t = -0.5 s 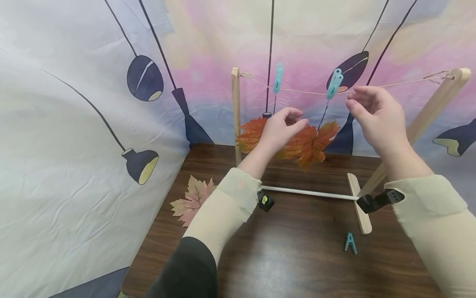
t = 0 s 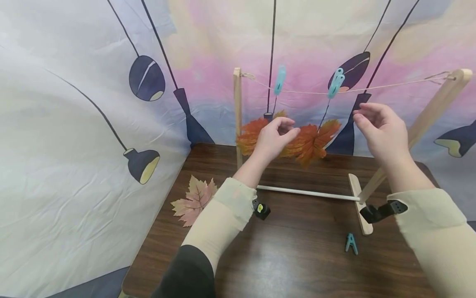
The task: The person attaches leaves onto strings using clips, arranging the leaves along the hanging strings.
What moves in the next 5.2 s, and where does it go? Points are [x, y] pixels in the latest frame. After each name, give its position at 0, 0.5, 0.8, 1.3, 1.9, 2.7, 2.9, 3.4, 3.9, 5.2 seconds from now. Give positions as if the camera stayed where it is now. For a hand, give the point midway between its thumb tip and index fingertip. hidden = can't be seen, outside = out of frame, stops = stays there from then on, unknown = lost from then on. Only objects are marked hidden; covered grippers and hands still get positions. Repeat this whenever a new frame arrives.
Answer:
left hand: [292, 126] [285, 137] [278, 142] [271, 149] [260, 159] [241, 168] [236, 168] [227, 175] [217, 183] [203, 195]
right hand: [353, 110] [354, 123] [351, 131] [347, 145] [349, 158] [357, 173] [356, 177] [356, 184] [354, 189] [350, 208]

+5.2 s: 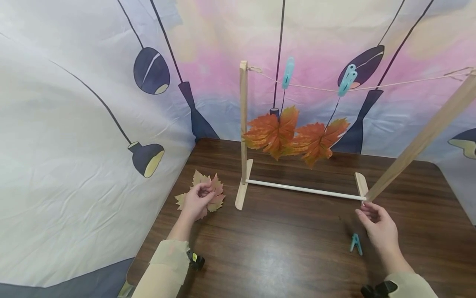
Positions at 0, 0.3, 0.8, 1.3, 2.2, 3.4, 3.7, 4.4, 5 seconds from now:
left hand: [206, 190] [204, 196] [204, 207] [206, 214] [205, 219] [208, 216] [209, 214] [212, 209] [213, 207]
right hand: [356, 208] [357, 216] [354, 225] [355, 227] [353, 229] [350, 243] [347, 247] [347, 246] [351, 248]

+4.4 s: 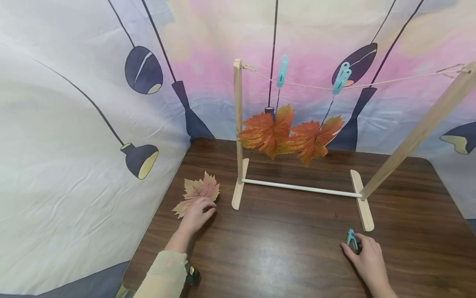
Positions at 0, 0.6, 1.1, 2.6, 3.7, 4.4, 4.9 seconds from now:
orange maple leaf with pale underside: [198, 192] [198, 192] [198, 192] [210, 188] [214, 199] [225, 202] [239, 201]
teal plastic clothespin: [352, 238] [351, 236] [351, 236] [356, 237] [360, 231] [360, 224] [360, 222]
left hand: [209, 209] [209, 207] [210, 204] [205, 197] [202, 191] [210, 185] [220, 181]
right hand: [343, 243] [347, 245] [349, 246] [358, 242] [360, 234] [360, 227] [359, 225]

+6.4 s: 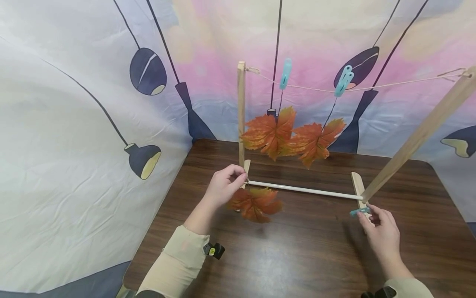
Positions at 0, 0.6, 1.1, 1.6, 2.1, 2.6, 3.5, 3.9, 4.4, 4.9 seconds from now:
orange maple leaf with pale underside: [257, 204] [260, 203] [264, 200] [267, 197] [273, 194] [277, 193] [290, 191] [299, 186] [306, 181] [313, 179]
teal plastic clothespin: [361, 212] [360, 200] [366, 193] [368, 188] [378, 178] [382, 172] [385, 167] [392, 162] [395, 161] [400, 153]
left hand: [239, 176] [246, 176] [252, 173] [256, 169] [263, 166] [268, 165] [288, 162] [299, 155] [307, 151] [317, 148]
right hand: [360, 211] [358, 198] [364, 190] [365, 185] [372, 171] [375, 169] [381, 161] [390, 155] [394, 151] [400, 141]

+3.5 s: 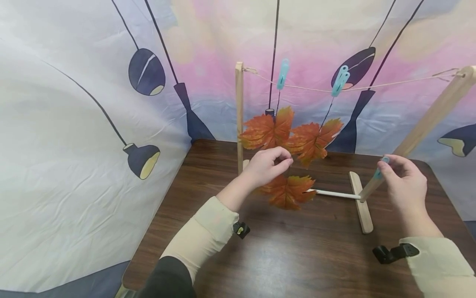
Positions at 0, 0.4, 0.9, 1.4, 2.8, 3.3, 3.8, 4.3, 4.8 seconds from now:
orange maple leaf with pale underside: [288, 190] [297, 185] [304, 180] [311, 179] [333, 176] [342, 170] [346, 170] [348, 166] [357, 164]
teal plastic clothespin: [382, 166] [389, 161] [392, 160] [396, 152] [408, 130] [410, 119] [417, 102] [420, 92] [417, 79]
left hand: [286, 162] [296, 155] [305, 150] [315, 148] [341, 143] [350, 138] [355, 135] [360, 131] [369, 126]
right hand: [378, 160] [386, 154] [390, 150] [397, 140] [409, 115] [414, 103] [421, 85] [423, 75] [421, 62]

